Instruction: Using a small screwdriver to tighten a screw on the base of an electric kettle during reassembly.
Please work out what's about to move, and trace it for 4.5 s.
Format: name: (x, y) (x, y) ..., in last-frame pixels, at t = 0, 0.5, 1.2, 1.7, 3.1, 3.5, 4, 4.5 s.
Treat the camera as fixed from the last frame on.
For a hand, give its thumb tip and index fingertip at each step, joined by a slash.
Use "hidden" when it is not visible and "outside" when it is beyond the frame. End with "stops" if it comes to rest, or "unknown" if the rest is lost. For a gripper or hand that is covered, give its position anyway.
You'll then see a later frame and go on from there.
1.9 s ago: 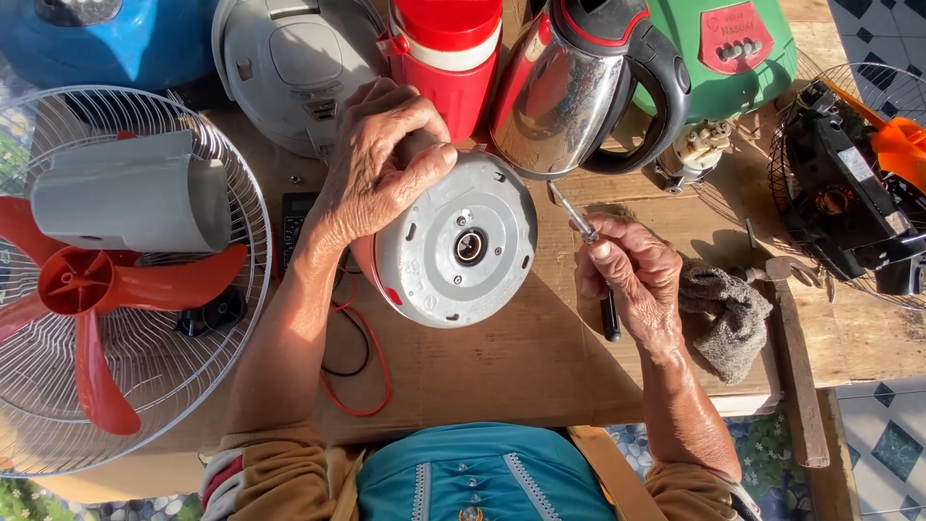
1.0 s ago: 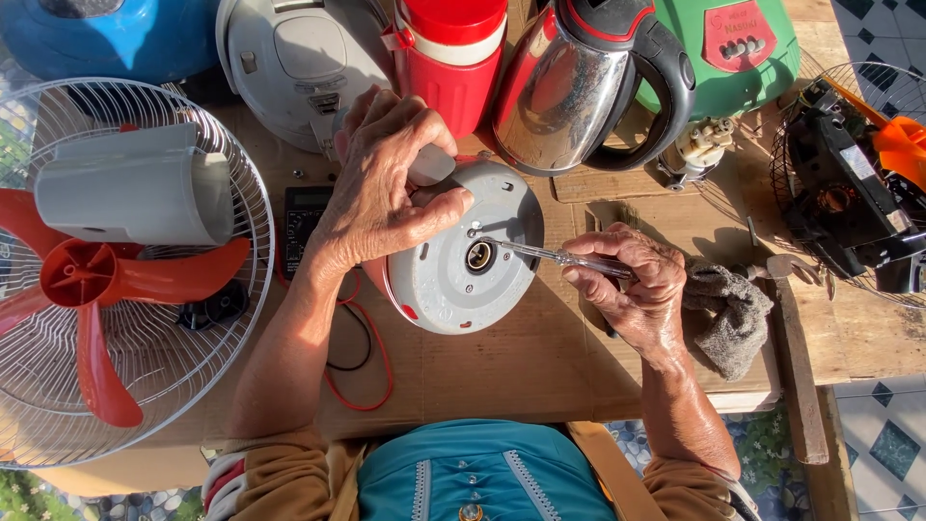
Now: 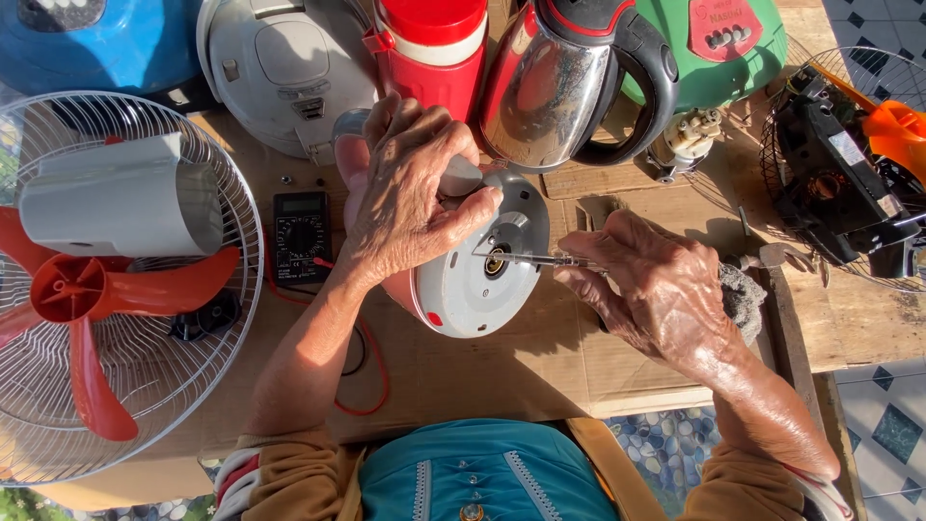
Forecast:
small clear-handled screwdriver: (561, 260) (564, 249) (568, 244) (553, 238) (512, 229) (544, 216) (516, 233) (517, 229)
left hand: (494, 194)/(470, 174) (482, 192)/(457, 170) (482, 184)/(458, 167) (478, 178)/(454, 164) (479, 182)/(474, 162) (493, 185)/(478, 168) stops
right hand: (565, 267)/(566, 241) (585, 256)/(584, 240) (575, 248)/(588, 240) (552, 241)/(593, 234) (560, 220)/(566, 242) (559, 215)/(595, 219) (566, 221)/(570, 245) (538, 207)/(567, 217)

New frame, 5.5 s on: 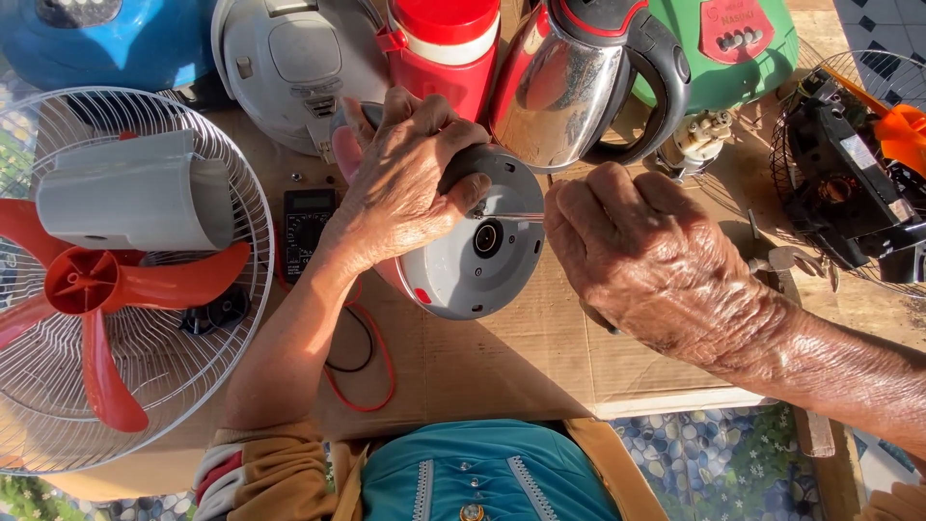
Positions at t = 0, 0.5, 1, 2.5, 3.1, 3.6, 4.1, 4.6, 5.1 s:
small clear-handled screwdriver: (534, 217) (518, 226) (525, 222) (549, 208) (571, 243) (556, 257) (554, 260) (520, 265) (525, 264)
left hand: (478, 180)/(482, 153) (467, 181)/(491, 148) (478, 197)/(486, 143) (479, 188)/(500, 137) (484, 182)/(499, 134) (479, 180)/(497, 132) (488, 183)/(496, 132) (501, 191)/(499, 141) (506, 192)/(496, 141)
right hand: (585, 212)/(574, 195) (551, 217)/(559, 218) (573, 209)/(573, 213) (600, 199)/(588, 195) (576, 245)/(587, 233) (564, 262)/(563, 248) (562, 265)/(571, 255) (573, 253)/(562, 264) (571, 245)/(569, 263)

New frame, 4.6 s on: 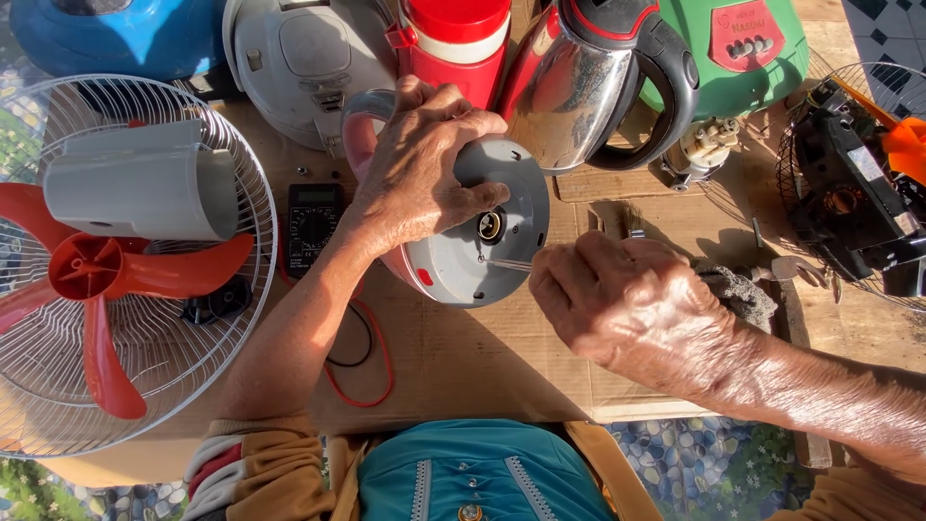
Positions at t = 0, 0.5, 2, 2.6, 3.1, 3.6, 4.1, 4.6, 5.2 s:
small clear-handled screwdriver: (524, 266) (528, 266) (524, 270) (527, 265) (511, 270) (510, 270) (528, 265) (550, 257) (574, 245)
left hand: (507, 193)/(507, 143) (512, 194)/(503, 142) (488, 193)/(493, 133) (487, 191)/(488, 133) (507, 195)/(497, 133) (500, 187)/(501, 135) (490, 193)/(498, 141) (482, 190)/(483, 125) (475, 190)/(481, 132)
right hand: (577, 256)/(565, 267) (575, 248)/(573, 266) (533, 275)/(561, 265) (533, 290)/(570, 256) (548, 271)/(553, 277) (555, 286)/(543, 271) (584, 247)/(567, 252) (608, 256)/(574, 245) (591, 256)/(574, 235)

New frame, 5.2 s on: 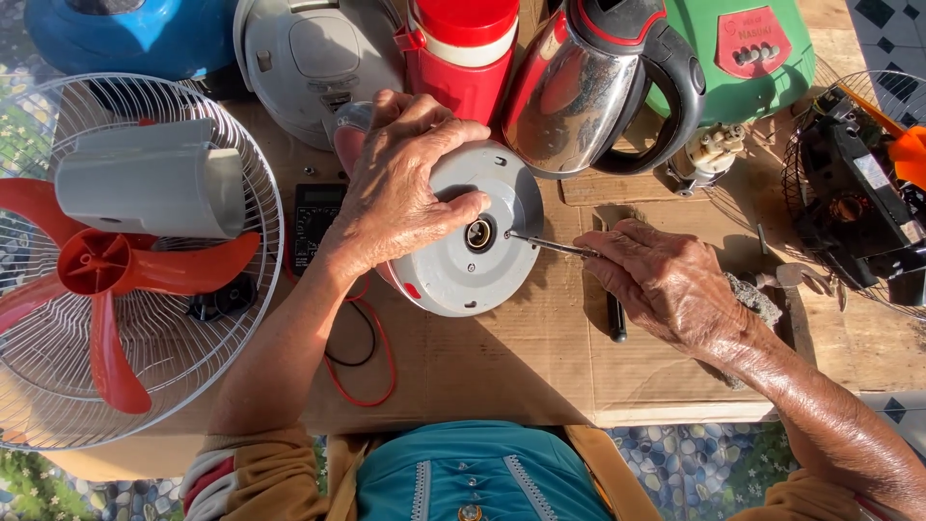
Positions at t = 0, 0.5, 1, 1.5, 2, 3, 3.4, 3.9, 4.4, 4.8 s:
small clear-handled screwdriver: (576, 250) (576, 249) (572, 247) (536, 236) (548, 228) (554, 227) (542, 228) (539, 229) (545, 226) (566, 226)
right hand: (593, 261)/(576, 241) (592, 259)/(576, 239) (591, 257)/(585, 237) (582, 237)/(579, 239) (598, 224)/(595, 235) (602, 212)/(589, 210) (601, 202)/(580, 208) (603, 202)/(582, 215) (615, 205)/(582, 212) (579, 232)/(596, 212)

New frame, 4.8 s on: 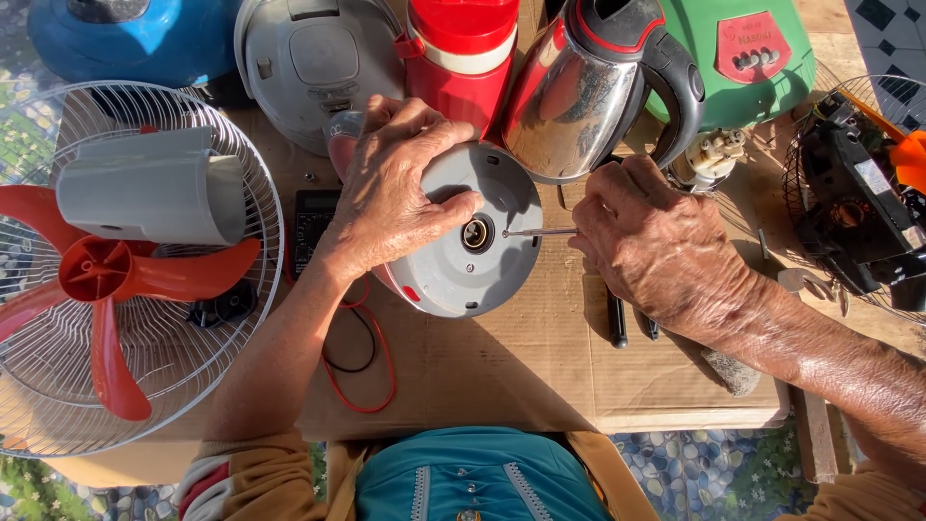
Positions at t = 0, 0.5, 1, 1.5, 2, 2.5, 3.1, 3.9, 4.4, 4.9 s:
small clear-handled screwdriver: (566, 232) (575, 235) (573, 240) (573, 241) (557, 238) (547, 233) (557, 224) (557, 214) (535, 207) (538, 209)
left hand: (473, 195)/(473, 141) (477, 195)/(477, 140) (478, 198)/(477, 140) (479, 199)/(477, 141) (479, 200)/(477, 154) (479, 199)/(473, 149) (473, 197)/(467, 147) (457, 168)/(463, 138) (448, 169)/(453, 141) (450, 170)/(458, 140)
right hand: (580, 237)/(596, 217) (586, 239)/(604, 233) (583, 243)/(601, 234) (583, 246)/(604, 238) (624, 223)/(598, 225) (618, 228)/(584, 210) (583, 211)/(595, 202) (565, 217)/(582, 204) (537, 215)/(554, 198) (544, 211)/(562, 204)

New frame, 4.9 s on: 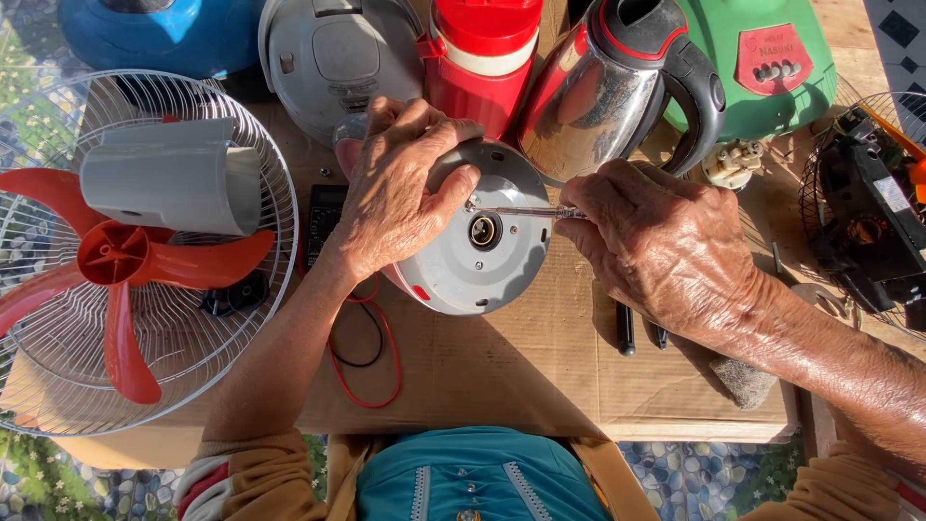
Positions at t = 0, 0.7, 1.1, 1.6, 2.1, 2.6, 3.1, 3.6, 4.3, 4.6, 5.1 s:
small clear-handled screwdriver: (554, 213) (557, 214) (555, 213) (546, 213) (554, 231) (558, 259) (544, 261) (538, 263) (530, 272) (511, 267) (528, 271)
right hand: (560, 215)/(578, 208) (561, 216)/(578, 208) (563, 217)/(579, 207) (595, 184)/(594, 200) (571, 240)/(594, 218) (572, 259)/(596, 250) (607, 251)/(589, 252) (599, 260)/(579, 251) (580, 260)/(568, 258) (528, 257)/(552, 270) (568, 261)/(568, 259)

